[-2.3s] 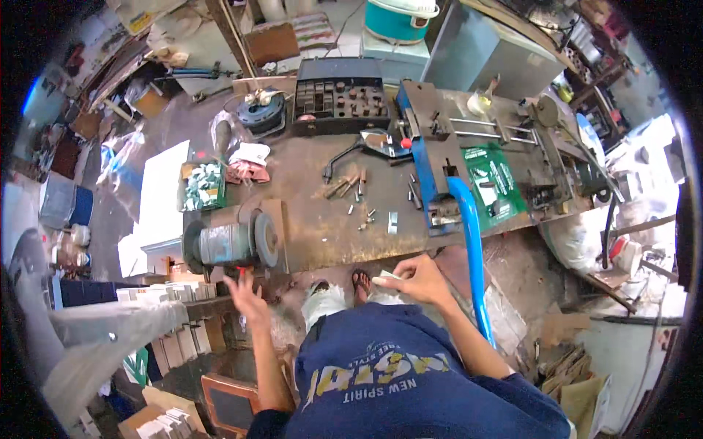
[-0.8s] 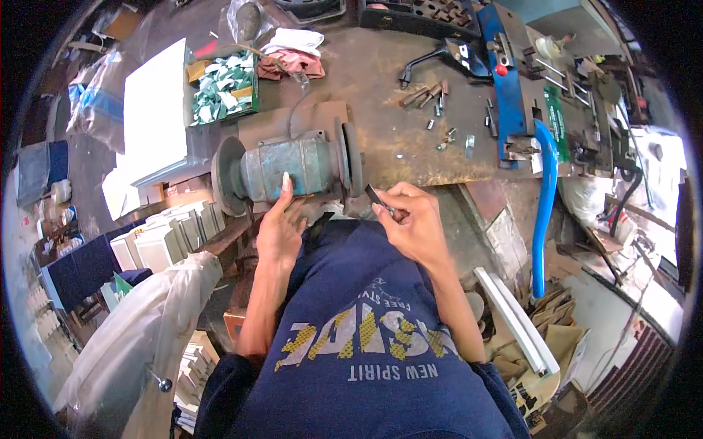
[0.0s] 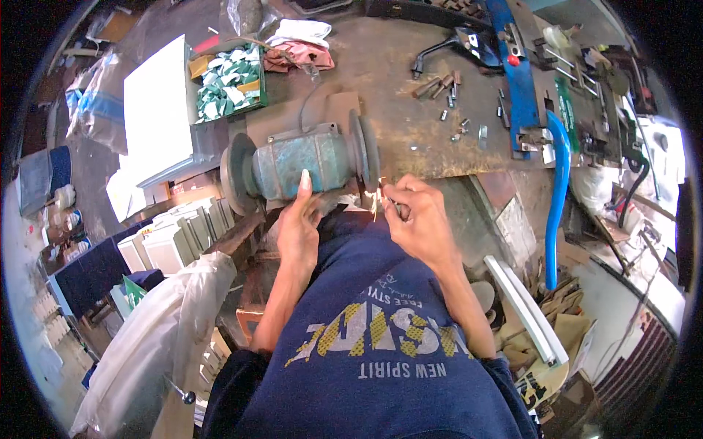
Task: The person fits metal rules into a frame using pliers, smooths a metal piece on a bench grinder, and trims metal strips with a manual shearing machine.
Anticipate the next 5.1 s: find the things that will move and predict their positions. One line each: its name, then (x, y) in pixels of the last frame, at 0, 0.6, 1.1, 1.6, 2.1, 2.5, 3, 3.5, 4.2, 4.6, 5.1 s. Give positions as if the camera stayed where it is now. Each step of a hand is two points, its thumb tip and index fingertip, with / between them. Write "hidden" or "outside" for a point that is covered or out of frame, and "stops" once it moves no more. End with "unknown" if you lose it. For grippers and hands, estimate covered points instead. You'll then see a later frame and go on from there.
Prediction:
long dark steel rule strip: (390, 200) (497, 222) (562, 180) (550, 41) (522, 44) (524, 44) (525, 45) (525, 45) (517, 45) (523, 47) (526, 44)
blue machine lever handle: (559, 195) (559, 195) (559, 195) (538, 181) (548, 176) (534, 184) (527, 188) (529, 185) (516, 182) (526, 186) (530, 178)
left hand: (303, 181)/(314, 180) (449, 235)/(446, 206) (566, 166)/(560, 165) (549, 43)/(548, 36) (519, 43)/(524, 40) (521, 44)/(525, 42) (522, 44)/(527, 43) (522, 44)/(526, 42) (518, 48)/(520, 43) (521, 48)/(523, 43) (526, 45)/(526, 42)
right hand: (388, 200)/(382, 188) (498, 217)/(492, 190) (570, 192)/(582, 171) (541, 205)/(533, 215) (567, 209)/(561, 229) (553, 225)/(548, 226) (547, 228)/(540, 230) (551, 227)/(544, 228) (544, 220)/(533, 228) (553, 224)/(543, 233) (553, 216)/(542, 223)

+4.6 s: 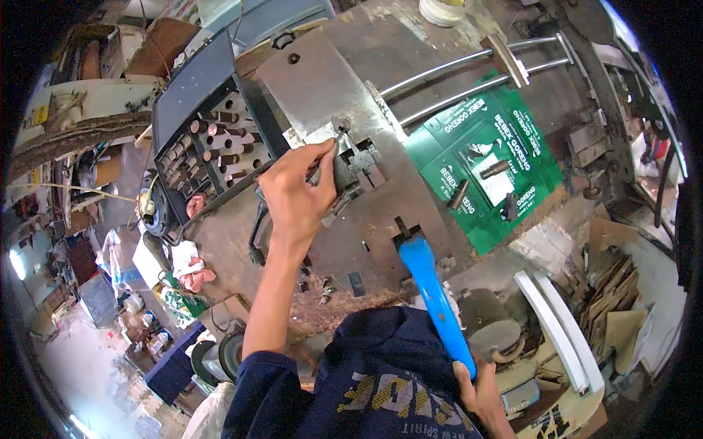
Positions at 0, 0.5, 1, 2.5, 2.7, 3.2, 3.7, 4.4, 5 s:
long dark steel rule strip: (330, 150) (326, 146) (336, 192) (331, 149) (333, 147) (344, 168) (501, 430) (475, 409) (442, 410)
blue machine lever handle: (439, 307) (440, 300) (441, 296) (448, 301) (446, 299) (436, 292) (495, 438) hidden hidden
left hand: (328, 154)/(327, 142) (326, 150)/(325, 141) (325, 222)/(327, 231) (331, 149)/(331, 140) (334, 149)/(334, 139) (317, 193)/(329, 182) (499, 417)/(507, 421) (469, 409)/(475, 413) (438, 410)/(442, 410)
right hand: (454, 368)/(469, 354) (455, 360)/(464, 347) (455, 349)/(459, 352) (459, 360)/(470, 348) (460, 355)/(469, 347) (448, 348)/(453, 345) (499, 434)/(512, 435) (408, 411)/(394, 429) (369, 421)/outside

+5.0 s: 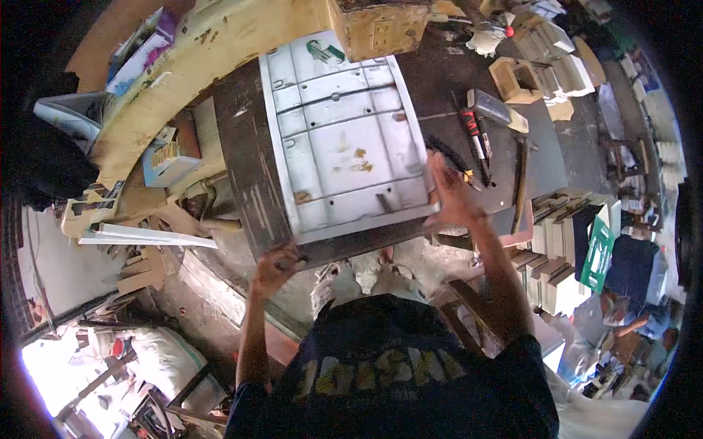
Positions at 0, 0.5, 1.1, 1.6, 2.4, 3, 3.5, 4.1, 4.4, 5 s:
long dark steel rule strip: (294, 260) (306, 245) (416, 188) (423, 186) (422, 186) (422, 186) (422, 187) (423, 186) (422, 187) (421, 176)
short metal rule piece: (383, 202) (406, 183) (445, 214) (445, 212) (446, 211) (443, 219) (424, 198) (424, 196) (423, 197) (480, 186)
left hand: (301, 264)/(295, 257) (313, 247)/(309, 242) (404, 193)/(411, 184) (406, 196)/(416, 186) (405, 197)/(415, 184) (407, 196)/(415, 184) (405, 197)/(414, 184) (404, 199)/(414, 185) (402, 204)/(414, 185) (420, 168)/(412, 165)
right hand: (426, 219)/(435, 156) (413, 188)/(417, 182) (448, 221)/(451, 214) (448, 214)/(455, 209) (447, 215)/(454, 208) (443, 220)/(442, 204) (429, 204)/(434, 197) (430, 201)/(432, 195) (430, 201)/(431, 197) (480, 189)/(481, 186)

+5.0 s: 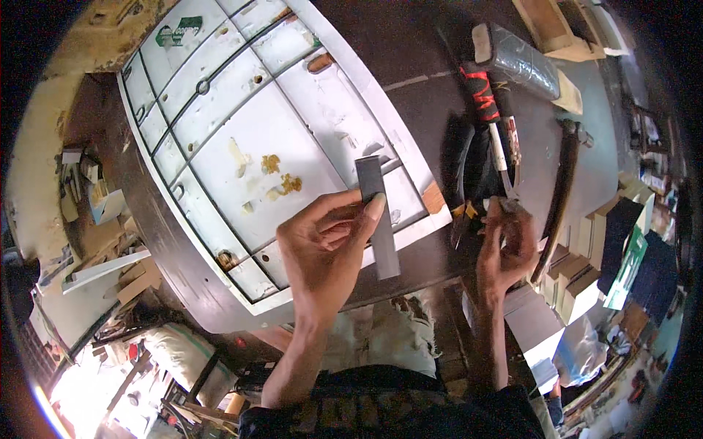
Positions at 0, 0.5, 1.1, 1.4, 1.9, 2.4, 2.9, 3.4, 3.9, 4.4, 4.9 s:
long dark steel rule strip: (378, 217) (394, 204) (401, 226) (345, 314) outside outside outside outside outside outside outside
short metal rule piece: (497, 204) (489, 207) (491, 205) (450, 215) (377, 388) (351, 429) (359, 437) stops
left hand: (374, 204)/(362, 192) (392, 191)/(380, 198) (389, 206)/(378, 211) (318, 287)/(310, 298) outside outside outside (461, 416)/(468, 404) (475, 422)/(470, 400) (467, 437)/(466, 412) outside/(467, 418)
right hand: (495, 212)/(498, 207) (485, 210)/(494, 204) (486, 209)/(492, 205) (449, 234)/(452, 227) (272, 354)/(264, 348) (349, 432)/(348, 431) outside outside outside outside outside

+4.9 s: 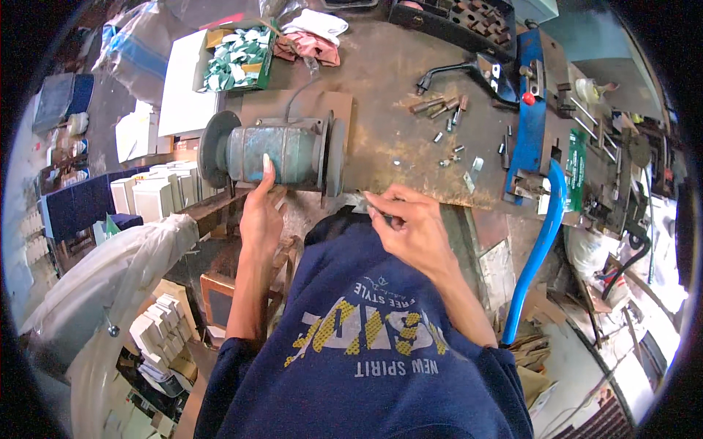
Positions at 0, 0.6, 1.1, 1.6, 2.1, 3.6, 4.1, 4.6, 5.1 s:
long dark steel rule strip: (380, 212) (360, 206) (356, 204) (355, 202) (354, 204) (352, 203) (352, 203) (355, 209) (355, 210)
left hand: (267, 165)/(273, 161) (269, 165)/(275, 163) (267, 167)/(274, 165) (266, 166)/(275, 167) (263, 168)/(273, 166) (265, 167)/(275, 171) (265, 165)/(278, 167) (266, 165)/(283, 172) (266, 166)/(278, 169)
right hand: (377, 214)/(370, 197) (358, 210)/(354, 199) (354, 208)/(350, 198) (351, 206)/(347, 193) (353, 210)/(352, 201) stops

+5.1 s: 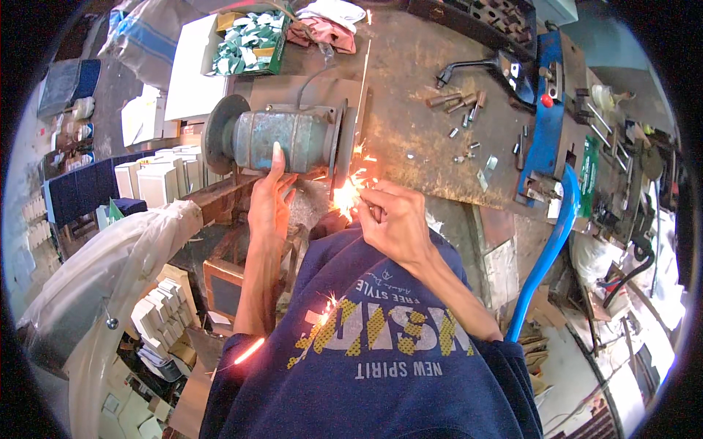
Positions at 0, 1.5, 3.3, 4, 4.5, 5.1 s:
long dark steel rule strip: (366, 203) (445, 248) (618, 124) (579, 99) stops
blue machine lever handle: (550, 248) hidden (524, 240) (532, 234) (523, 234) (502, 240)
left hand: (275, 154)/(287, 157) (307, 248)/(304, 234) (619, 129)/(611, 120) (587, 104)/(586, 99) (588, 103)/(586, 101) (579, 98)/(581, 94)
right hand: (364, 204)/(360, 194) (447, 226)/(425, 205) (522, 276)/(525, 263) (542, 299)/(540, 292) (541, 288)/(528, 294) (510, 297)/(506, 294)

